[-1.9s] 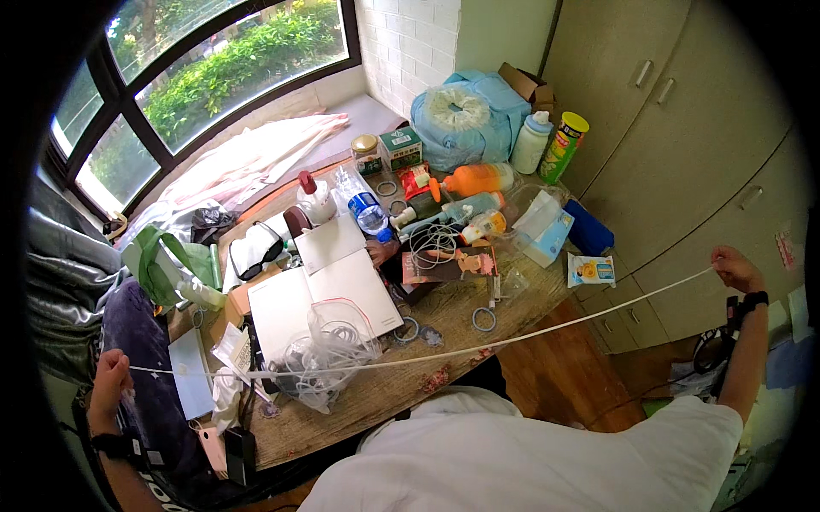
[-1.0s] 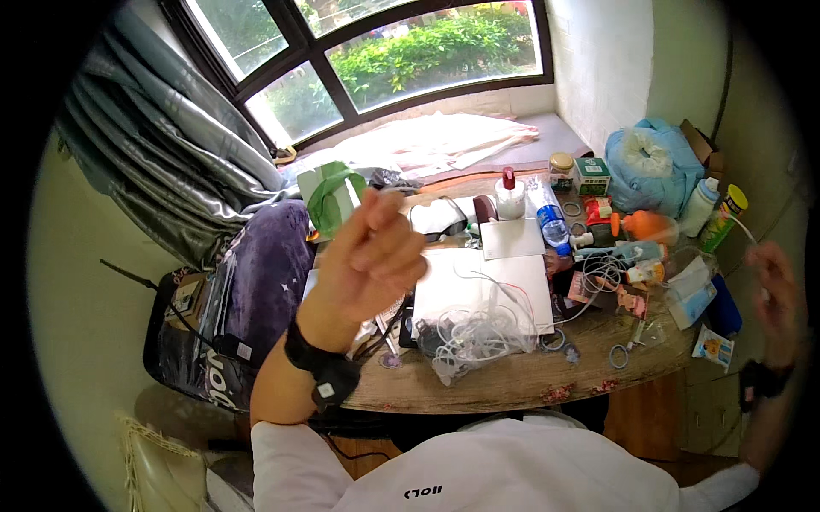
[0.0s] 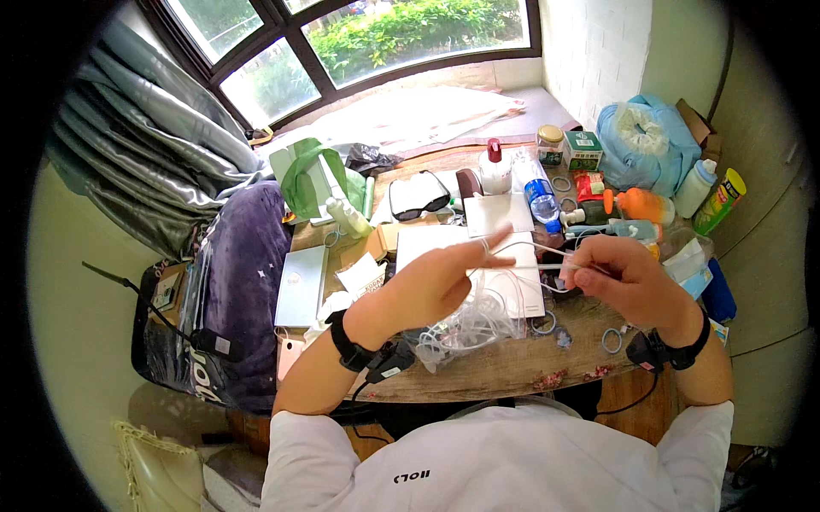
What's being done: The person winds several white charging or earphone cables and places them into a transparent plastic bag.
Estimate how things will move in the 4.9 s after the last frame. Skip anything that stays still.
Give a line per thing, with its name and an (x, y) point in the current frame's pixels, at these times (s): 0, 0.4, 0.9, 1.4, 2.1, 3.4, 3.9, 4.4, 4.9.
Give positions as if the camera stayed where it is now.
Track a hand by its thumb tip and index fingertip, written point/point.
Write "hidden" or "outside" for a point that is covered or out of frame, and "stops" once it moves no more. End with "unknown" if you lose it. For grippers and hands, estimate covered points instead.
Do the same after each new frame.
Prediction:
white earphone cable: (528, 265) (476, 319) (423, 300) (438, 304) (482, 346) (387, 349) (426, 333) (382, 330) (462, 364)
left hand: (455, 276)/(489, 265) (394, 364)/(377, 380) (337, 283)/(319, 241) (316, 350)/(299, 321) (400, 357)/(412, 354) (348, 342)/(350, 337) (420, 350)/(451, 322) (339, 346)/(355, 302) (453, 387)/(476, 384)
right hand: (576, 275)/(574, 280) (558, 295)/(560, 289) (568, 338)/(567, 334) (599, 278)/(599, 283) (630, 324)/(629, 316) (533, 335)/(520, 327) (528, 376)/(501, 369) (529, 340)/(507, 335) (519, 346)/(507, 336)

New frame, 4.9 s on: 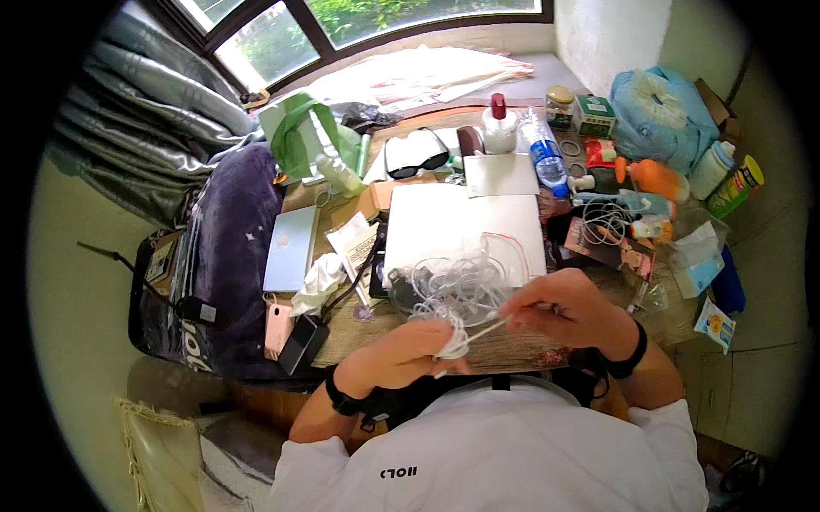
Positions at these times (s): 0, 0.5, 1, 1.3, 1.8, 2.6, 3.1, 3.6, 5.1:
white earphone cable: (455, 337) (495, 290) (571, 285) (565, 271) (524, 264) hidden hidden hidden hidden
white earphone cable: (603, 223) (603, 223) (603, 223) (603, 223) (603, 223) (603, 223) (590, 221) (613, 210) (600, 175)
transparent zip bag of cables: (468, 285) (468, 285) (468, 285) (468, 285) (490, 299) (463, 310) (480, 297) (496, 296) (463, 301)
left hand: (444, 361)/(469, 360) (474, 285)/(493, 308) (563, 275)/(559, 278) (552, 272)/(539, 264) (487, 252)/(486, 236) (473, 259)/(479, 258) (475, 260)/(479, 254) (514, 263)/(530, 240) (457, 136)/(445, 83)
right hand: (519, 320)/(507, 308) (503, 333)/(508, 324) (546, 307)/(540, 272) (545, 279)/(538, 277) (531, 252)/(537, 261) (450, 286)/(454, 284) (593, 218)/(593, 199) (664, 160)/(624, 156) (744, 273)/(739, 231)

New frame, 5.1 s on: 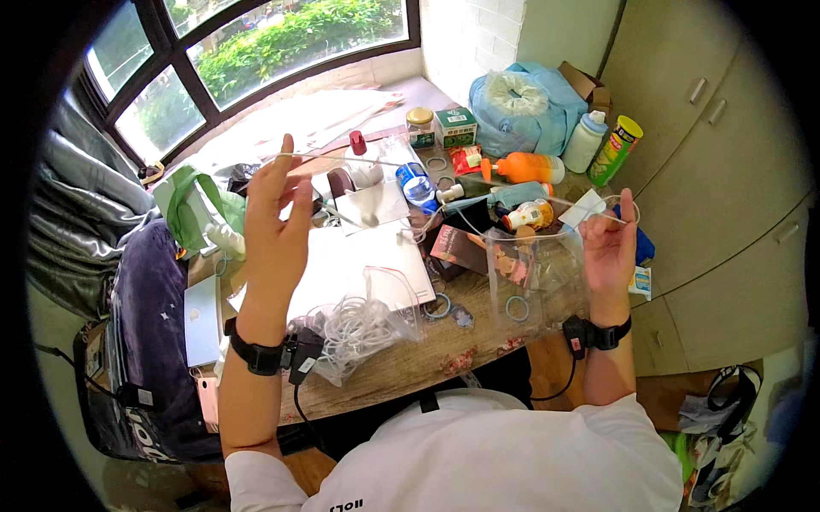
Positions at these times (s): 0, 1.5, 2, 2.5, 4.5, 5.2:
white earphone cable: (448, 182) (538, 136) (431, 116) (457, 142) (334, 246) (399, 253)
left hand: (308, 183)/(290, 137) (372, 187)/(371, 177) (220, 203)/(240, 212) (195, 254)/(216, 264) (114, 318)/(105, 305) (113, 356)/(107, 335)

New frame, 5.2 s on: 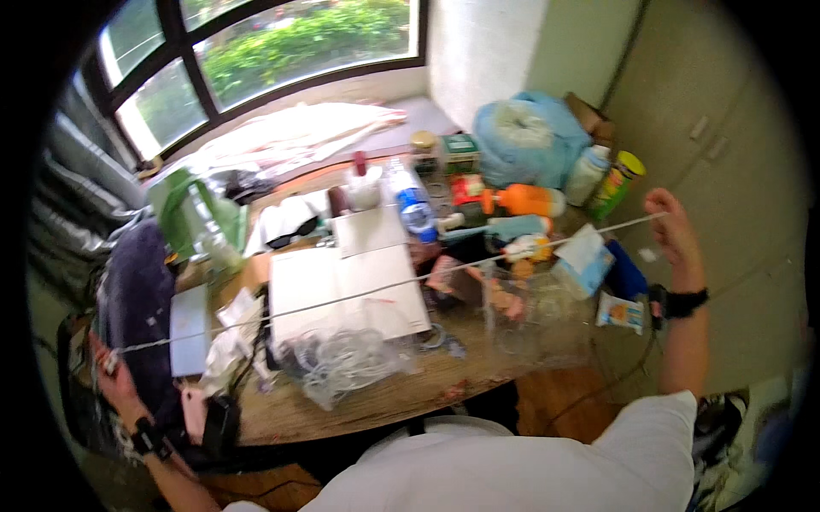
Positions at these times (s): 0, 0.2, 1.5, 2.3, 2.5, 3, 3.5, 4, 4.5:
white earphone cable: (404, 283) (407, 291) (281, 293) (320, 367) (143, 377) (207, 376) (143, 384) (264, 400) (197, 340)
left hand: (101, 349)/(97, 326) (103, 351)/(96, 327) (139, 380)/(115, 331) (186, 408)/(195, 412) (146, 406)/(116, 366) (225, 380)/(238, 364) (160, 401)/(120, 346) (271, 412)/(288, 406) (230, 357)/(202, 303)

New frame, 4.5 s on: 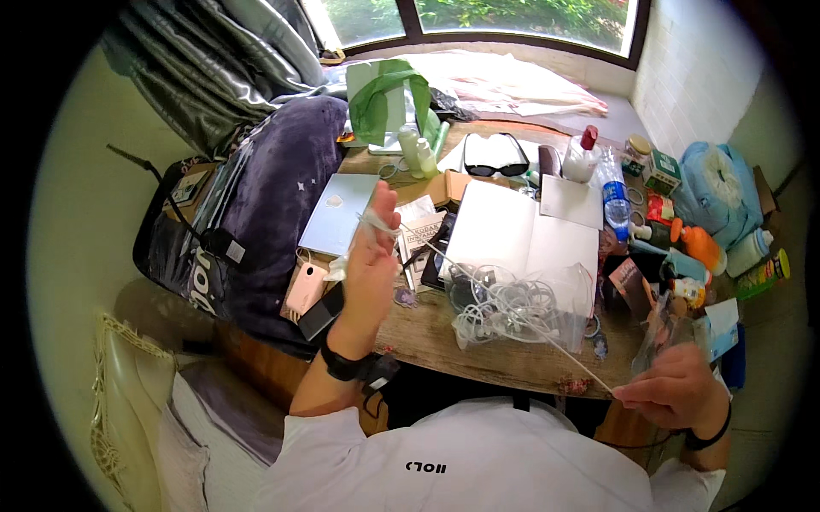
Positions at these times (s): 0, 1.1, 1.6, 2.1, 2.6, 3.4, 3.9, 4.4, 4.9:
white earphone cable: (381, 224) (522, 321) (514, 281) (571, 266) (609, 280) (587, 302) hidden hidden hidden
transparent zip bag of cables: (519, 308) (519, 308) (519, 308) (519, 308) (519, 308) (549, 321) (520, 338) (515, 314) (513, 314)
left hand: (394, 256)/(392, 190) (481, 337)/(539, 322) (522, 322)/(540, 237) (573, 284)/(596, 264) (617, 302)/(627, 290) (567, 292)/(568, 285) (554, 296)/(577, 289) (539, 269)/(559, 256) (547, 269)/(568, 255)
right hand: (633, 397)/(630, 388) (576, 371)/(575, 364) (547, 327)/(552, 316) (574, 308)/(582, 280) (602, 300)/(615, 276) (598, 298)/(603, 299) (510, 306)/(501, 299) (493, 311)/(488, 306) (538, 337)/(528, 326)

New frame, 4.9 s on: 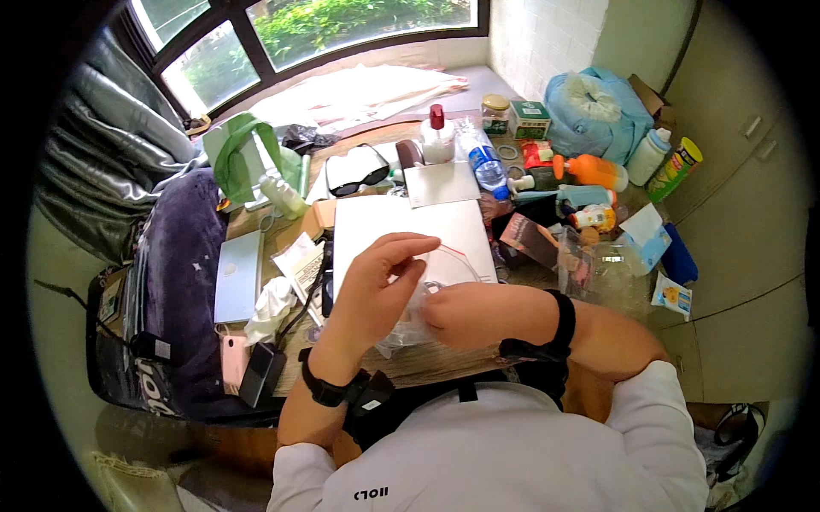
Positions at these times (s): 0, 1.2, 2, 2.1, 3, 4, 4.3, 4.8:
transparent zip bag of cables: (416, 314) (459, 296) (442, 308) (441, 311) (416, 333) (454, 285) (426, 305) (405, 294)
clear plastic box: (602, 271) (599, 288) (618, 246) (602, 261) (571, 207) (546, 208) stops
left hand: (417, 262)/(433, 241) (461, 309)/(445, 240) (447, 305)/(430, 248) (447, 306)/(426, 249) (449, 305)/(447, 270) (447, 274)/(433, 257) (430, 278)/(420, 267) (365, 269)/(363, 261)
right hand: (446, 327)/(433, 320) (582, 352)/(591, 323) (638, 309)/(638, 301) (646, 298)/(645, 292) (599, 242)/(597, 226) (519, 301)/(518, 260) (506, 271)/(496, 230) (469, 251)/(462, 249)

